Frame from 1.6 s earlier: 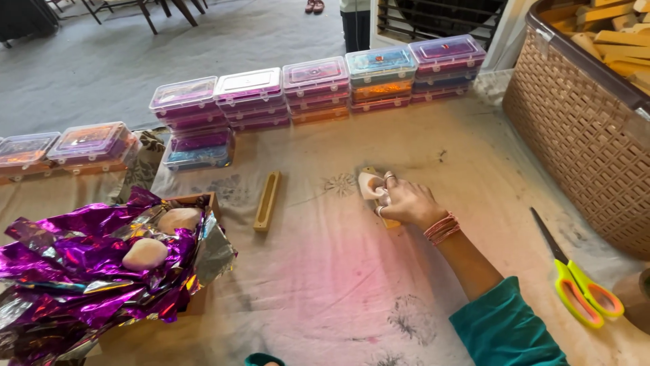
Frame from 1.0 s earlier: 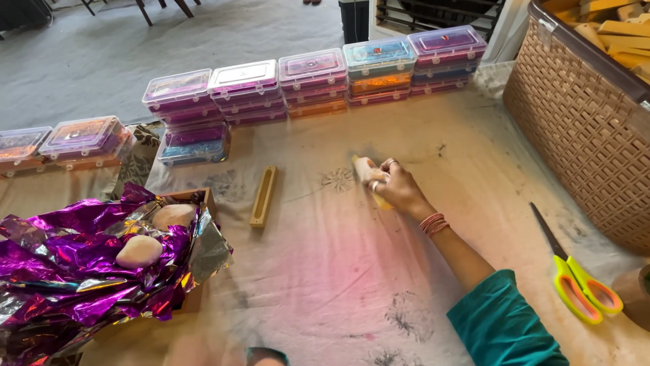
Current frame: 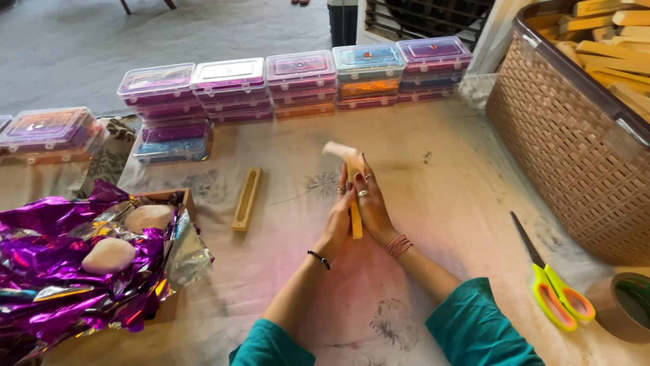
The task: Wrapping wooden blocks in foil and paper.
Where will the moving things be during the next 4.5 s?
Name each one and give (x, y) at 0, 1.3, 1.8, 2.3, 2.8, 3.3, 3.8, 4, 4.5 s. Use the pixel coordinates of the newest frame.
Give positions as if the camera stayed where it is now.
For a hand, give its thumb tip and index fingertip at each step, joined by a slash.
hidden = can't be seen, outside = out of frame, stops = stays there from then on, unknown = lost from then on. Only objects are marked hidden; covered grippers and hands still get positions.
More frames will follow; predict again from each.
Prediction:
cream wiping cloth: (345, 158) (334, 172) (320, 189) (320, 191) (376, 168) (349, 173) (341, 189) (364, 173) (364, 178)
grooved wooden block: (354, 201) (336, 203) (329, 194) (320, 192) (307, 186) (318, 182) stops
left hand: (347, 187)/(343, 167) (333, 189)/(341, 176) (324, 190)/(331, 177) (316, 186)/(332, 177) (298, 181)/(307, 173) (311, 182)/(318, 168) (309, 177)/(324, 172) (308, 178)/(322, 169) (308, 177)/(324, 174)
right hand: (330, 208)/(327, 179) (338, 189)/(333, 167) (332, 208)/(321, 177) (331, 208)/(325, 173) (384, 175)/(375, 165) (359, 180)/(354, 157) (345, 188)/(347, 175) (379, 167)/(370, 168) (371, 185)/(379, 163)

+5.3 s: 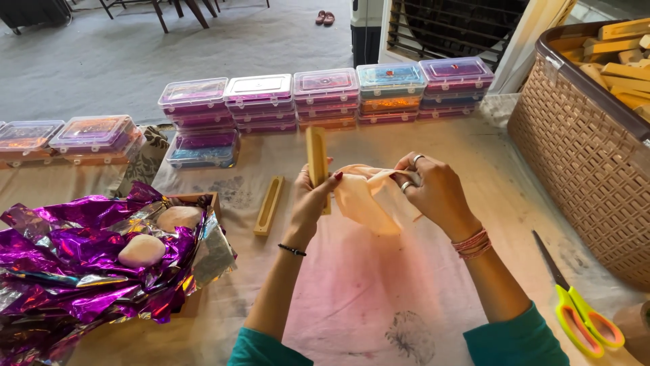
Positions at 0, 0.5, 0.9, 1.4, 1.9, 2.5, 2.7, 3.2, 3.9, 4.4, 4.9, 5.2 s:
cream wiping cloth: (366, 197) (356, 206) (362, 205) (354, 206) (383, 214) (341, 179) (357, 181) (378, 192) (380, 186) (384, 187) (381, 188) (352, 195)
grooved wooden block: (318, 169) (318, 170) (324, 182) (315, 173) (319, 184) (346, 209) (350, 209) (363, 212) (363, 199) (368, 199) (366, 198) (347, 193)
left hand: (337, 174)/(332, 160) (333, 171)/(329, 163) (345, 188)/(343, 184) (342, 176)/(332, 166) (326, 170)/(330, 175) (341, 196)/(354, 189) (344, 194)/(353, 185) (357, 203)/(367, 185) (354, 199)/(363, 184) (363, 203)/(364, 182) (357, 200)/(365, 188) (336, 189)/(351, 183)
right hand: (398, 175)/(399, 171) (420, 172)/(412, 169) (426, 172)/(413, 169) (390, 175)/(393, 160) (382, 193)/(379, 191) (354, 207)/(342, 191) (365, 201)/(361, 186) (382, 190)/(386, 179) (375, 198)/(376, 185) (381, 196)/(386, 177) (380, 192)/(386, 177) (355, 216)/(357, 196)

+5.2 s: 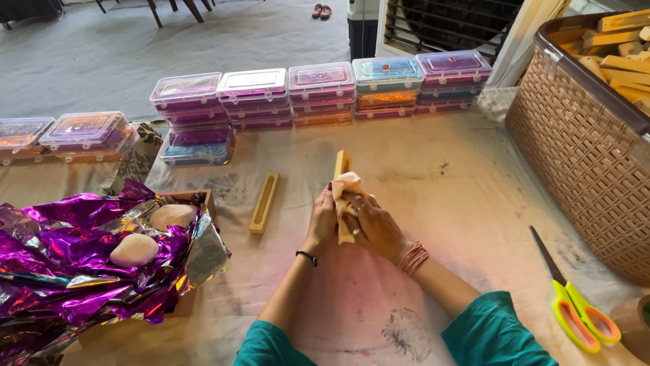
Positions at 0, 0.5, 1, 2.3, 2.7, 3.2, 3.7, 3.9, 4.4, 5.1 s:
cream wiping cloth: (347, 193) (347, 193) (345, 195) (392, 168) (381, 188) (349, 208) (344, 216) (361, 188) (385, 187) (382, 182)
grooved wooden block: (342, 191) (342, 190) (344, 187) (366, 198) (361, 204) (342, 190) (343, 187) (352, 203) (365, 195) (364, 198)
left hand: (332, 188)/(347, 181) (330, 186)/(348, 189) (334, 186)/(347, 182) (362, 208)/(367, 201) (354, 200)/(363, 195) (334, 186)/(342, 178) (324, 182)/(338, 179) (352, 197)/(355, 189) (358, 212)/(364, 197) (357, 200)/(361, 204)
right hand: (351, 214)/(352, 194) (349, 215)/(348, 192) (351, 216)/(349, 199) (388, 178)/(396, 163) (396, 173)/(387, 177) (350, 212)/(353, 199) (344, 227)/(343, 209) (365, 206)/(369, 179) (390, 177)/(388, 174) (375, 190)/(386, 173)

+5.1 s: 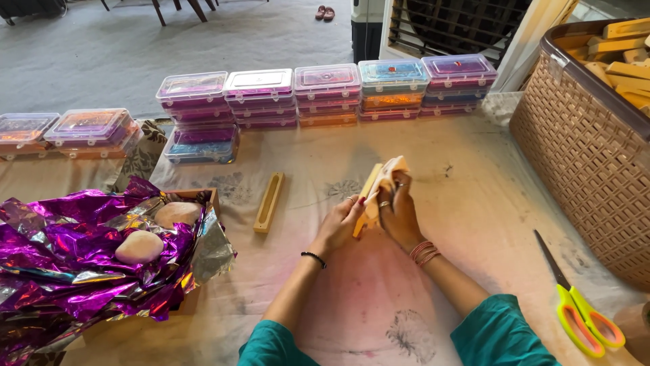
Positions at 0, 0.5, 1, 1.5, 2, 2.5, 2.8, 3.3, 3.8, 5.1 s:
cream wiping cloth: (386, 183) (391, 181) (356, 209) (383, 187) (379, 192) (380, 187) (430, 173) (424, 161) (424, 161) (371, 172)
grooved wooden block: (368, 199) (367, 202) (345, 186) (361, 201) (358, 205) (355, 205) (302, 179) (269, 195) (270, 196) (214, 204)
left hand: (361, 201)/(364, 205) (357, 199)/(367, 191) (340, 187)/(343, 175) (359, 200)/(368, 198) (353, 196)/(360, 214) (357, 198)/(363, 204) (317, 185)/(296, 186) (274, 203)/(261, 200) (273, 202)/(258, 200) (341, 267)/(337, 236)
right hand: (379, 191)/(390, 175) (392, 182)/(395, 169) (356, 214)/(362, 205) (380, 188)/(384, 184) (380, 192)/(385, 181) (385, 192)/(391, 179) (436, 177)/(443, 163) (399, 189)/(406, 165) (404, 188)/(411, 169) (642, 76)/outside

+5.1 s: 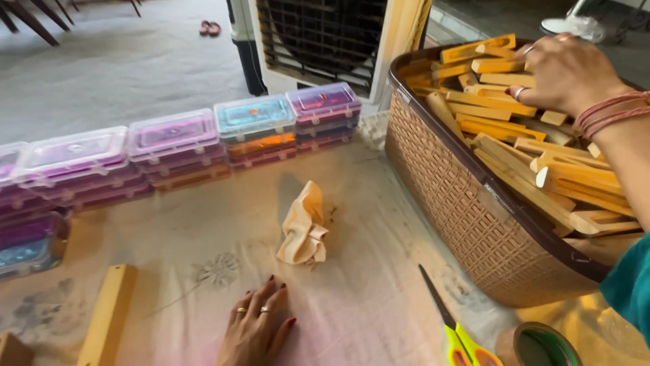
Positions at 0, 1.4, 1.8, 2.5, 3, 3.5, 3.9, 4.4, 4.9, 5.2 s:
cream wiping cloth: (304, 228) (304, 228) (304, 228) (304, 228) (309, 220) (245, 270) (266, 264) (265, 266) (247, 275) (230, 294)
grooved wooden block: hidden hidden (337, 159) (265, 255) (275, 253) (278, 252) (294, 256) (295, 257) (286, 258) (284, 240)
grooved wooden block: hidden hidden (327, 186) (297, 232) (297, 240) stops
left hand: (288, 317)/(279, 285) (291, 286)/(280, 264) (286, 260)/(282, 242) (262, 245)/(269, 242) (262, 247)/(280, 238) (270, 245)/(281, 237) (282, 247)/(296, 246) (285, 252)/(299, 245) (275, 250)/(286, 239) (271, 250)/(282, 239)
right hand: (511, 96)/(530, 62) (496, 100)/(517, 96) (362, 195)/(353, 192) (308, 248)/(319, 224) (329, 227)/(330, 208) (292, 277)/(284, 265) (300, 256)/(295, 244) (303, 255)/(297, 231) (284, 275)/(274, 255) (274, 292)/(261, 270)

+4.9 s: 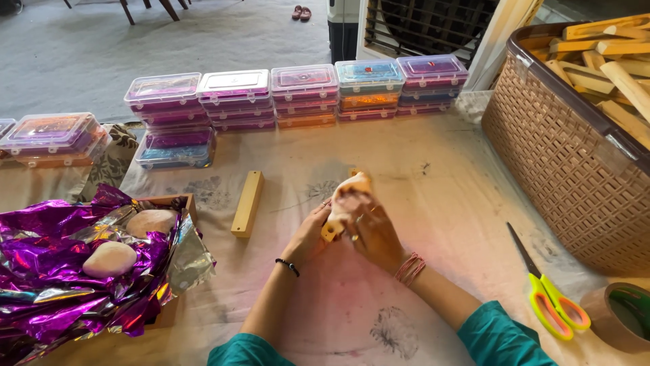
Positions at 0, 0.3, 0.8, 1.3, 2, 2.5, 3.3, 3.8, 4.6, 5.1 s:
cream wiping cloth: (350, 196) (340, 206) (340, 210) (338, 210) (361, 187) (359, 194) (366, 195) (336, 205) (370, 180) (381, 189)
grooved wooden block: (340, 215) (341, 197) (340, 196) (341, 193) (343, 213) (342, 208) (346, 211) (332, 191) (342, 210) (345, 217)
left hand: (331, 205)/(342, 196) (327, 204)/(339, 195) (327, 205)/(341, 203) (315, 194)/(345, 199) (336, 205)/(345, 216) (332, 209)/(342, 203) (339, 206)/(347, 196) (323, 204)/(335, 194) (329, 206)/(342, 216) (341, 208)/(353, 208)
right hand: (345, 226)/(338, 204) (334, 238)/(327, 214) (341, 244)/(331, 227) (346, 237)/(335, 224) (347, 224)/(343, 208) (352, 225)/(347, 202) (357, 227)/(354, 208) (346, 233)/(328, 222) (354, 214)/(351, 189) (356, 211)/(358, 188)

